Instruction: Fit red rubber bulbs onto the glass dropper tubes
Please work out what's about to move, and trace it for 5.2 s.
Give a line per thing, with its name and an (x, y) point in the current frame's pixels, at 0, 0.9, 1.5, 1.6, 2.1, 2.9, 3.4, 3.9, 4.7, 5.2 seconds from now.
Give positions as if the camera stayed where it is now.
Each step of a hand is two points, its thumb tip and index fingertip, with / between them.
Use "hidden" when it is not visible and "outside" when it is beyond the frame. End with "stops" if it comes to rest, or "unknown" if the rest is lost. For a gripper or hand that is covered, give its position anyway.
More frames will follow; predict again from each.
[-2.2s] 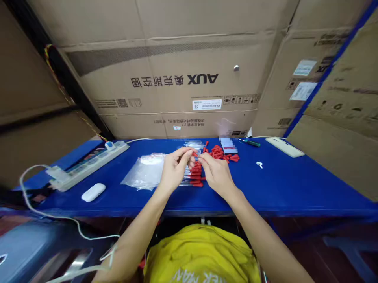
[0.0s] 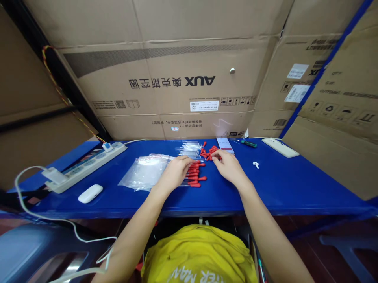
clear glass dropper tube: hidden hidden hidden hidden hidden hidden (184, 152) (189, 156) (192, 156) (195, 158)
left hand: (189, 163)/(197, 164) (182, 161)/(187, 162) (190, 164)/(189, 165) (190, 164)/(189, 165) (192, 165)/(190, 166) (191, 164)/(191, 161) (183, 154)/(187, 146) (189, 156)/(192, 157) (191, 158)/(193, 161) (192, 160)/(195, 163)
right hand: (214, 157)/(211, 158) (206, 166)/(199, 160) (210, 160)/(206, 157) (213, 159)/(210, 158) (214, 163)/(211, 161) (213, 162)/(209, 156) (215, 154)/(210, 148) (209, 163)/(203, 158) (210, 161)/(203, 159) (203, 160)/(201, 157)

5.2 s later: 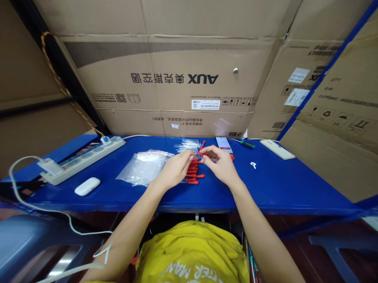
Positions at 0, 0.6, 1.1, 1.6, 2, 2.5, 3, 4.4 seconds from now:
left hand: (192, 157)/(194, 160) (193, 158)/(192, 163) (192, 160)/(191, 164) (193, 161)/(191, 165) (196, 161)/(194, 164) (194, 161)/(191, 166) stops

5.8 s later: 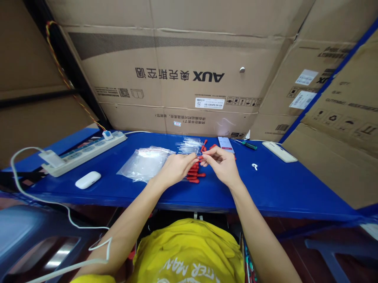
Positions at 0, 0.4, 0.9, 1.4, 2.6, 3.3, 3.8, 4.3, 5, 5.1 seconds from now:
right hand: (202, 156)/(204, 157) (202, 156)/(204, 157) (206, 154)/(205, 151) (205, 155)/(206, 156) (203, 156)/(205, 158) (201, 157)/(203, 158) (209, 151)/(208, 149) (207, 153)/(208, 155) (208, 151)/(208, 151) (206, 152)/(206, 152)

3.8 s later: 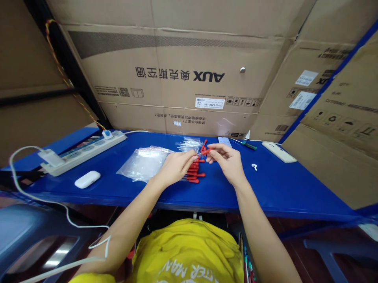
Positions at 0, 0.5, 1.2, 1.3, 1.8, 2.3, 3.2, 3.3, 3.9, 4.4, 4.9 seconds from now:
clear glass dropper tube: (197, 156) (196, 156) (197, 155) (196, 155) (185, 159) (184, 160) (187, 159) (187, 159) hidden hidden hidden
red rubber bulb: (205, 153) (204, 155) (205, 154) (204, 153) (195, 159) (194, 162) (197, 158) (197, 158) hidden hidden hidden
clear glass dropper tube: hidden hidden hidden hidden hidden hidden (189, 141) (188, 142) (197, 148) (198, 153) (198, 154)
red rubber bulb: hidden hidden hidden hidden hidden hidden (226, 157) (230, 156) (231, 159) (232, 151) (208, 155)
left hand: (196, 158)/(192, 164) (195, 158)/(192, 164) (196, 157)/(193, 163) (195, 156)/(193, 161) (180, 151)/(181, 153) (180, 157)/(182, 159) (180, 149)/(187, 142) (182, 147)/(189, 144) (197, 151)/(202, 151) (199, 156)/(202, 158) (197, 157)/(200, 159)
right hand: (209, 151)/(208, 149) (207, 153)/(208, 155) (208, 151)/(207, 151) (206, 152)/(206, 152) (196, 162)/(196, 162) (193, 164)/(193, 162) (226, 162)/(225, 158) (231, 159)/(228, 153) (227, 162)/(228, 158) (225, 152)/(227, 153) (200, 158)/(205, 155)

